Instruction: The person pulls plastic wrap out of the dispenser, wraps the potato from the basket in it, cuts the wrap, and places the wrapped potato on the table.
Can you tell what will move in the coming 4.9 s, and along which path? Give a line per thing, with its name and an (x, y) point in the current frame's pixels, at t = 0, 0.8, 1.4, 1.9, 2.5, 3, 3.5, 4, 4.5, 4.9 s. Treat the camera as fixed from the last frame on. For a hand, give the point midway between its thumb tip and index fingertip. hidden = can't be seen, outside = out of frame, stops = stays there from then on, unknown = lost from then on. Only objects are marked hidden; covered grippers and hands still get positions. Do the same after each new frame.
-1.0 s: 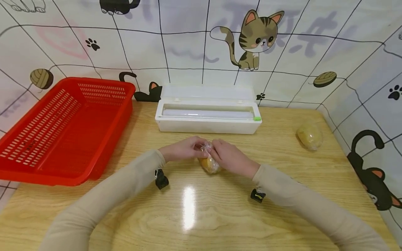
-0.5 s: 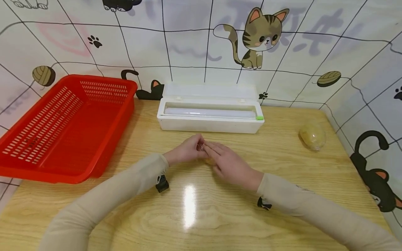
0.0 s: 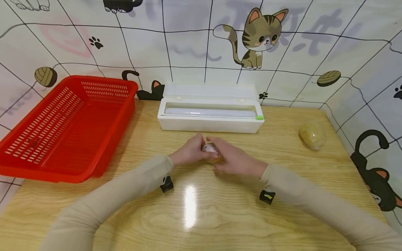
orange-brown potato in plastic wrap: (213, 153) (214, 157) (215, 155) (215, 154) (224, 154) (223, 152) (223, 151) (219, 155) (217, 151) (216, 150)
left hand: (213, 153) (217, 153) (217, 154) (218, 152) (227, 152) (224, 152) (222, 150) (222, 151) (214, 150) (214, 152)
right hand: (214, 153) (214, 152) (215, 152) (218, 155) (227, 157) (226, 154) (227, 155) (222, 151) (218, 148) (215, 145)

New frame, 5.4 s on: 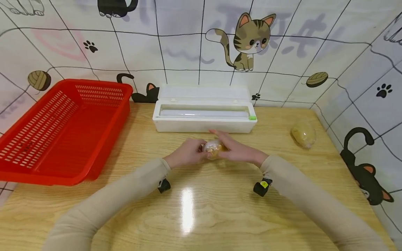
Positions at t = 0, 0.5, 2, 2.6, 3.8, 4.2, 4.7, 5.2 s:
orange-brown potato in plastic wrap: (214, 149) (213, 148) (206, 146) stops
left hand: (212, 153) (209, 148) (204, 148) (204, 147) (208, 150) stops
right hand: (213, 143) (210, 147) (210, 149) (213, 146) (210, 149) stops

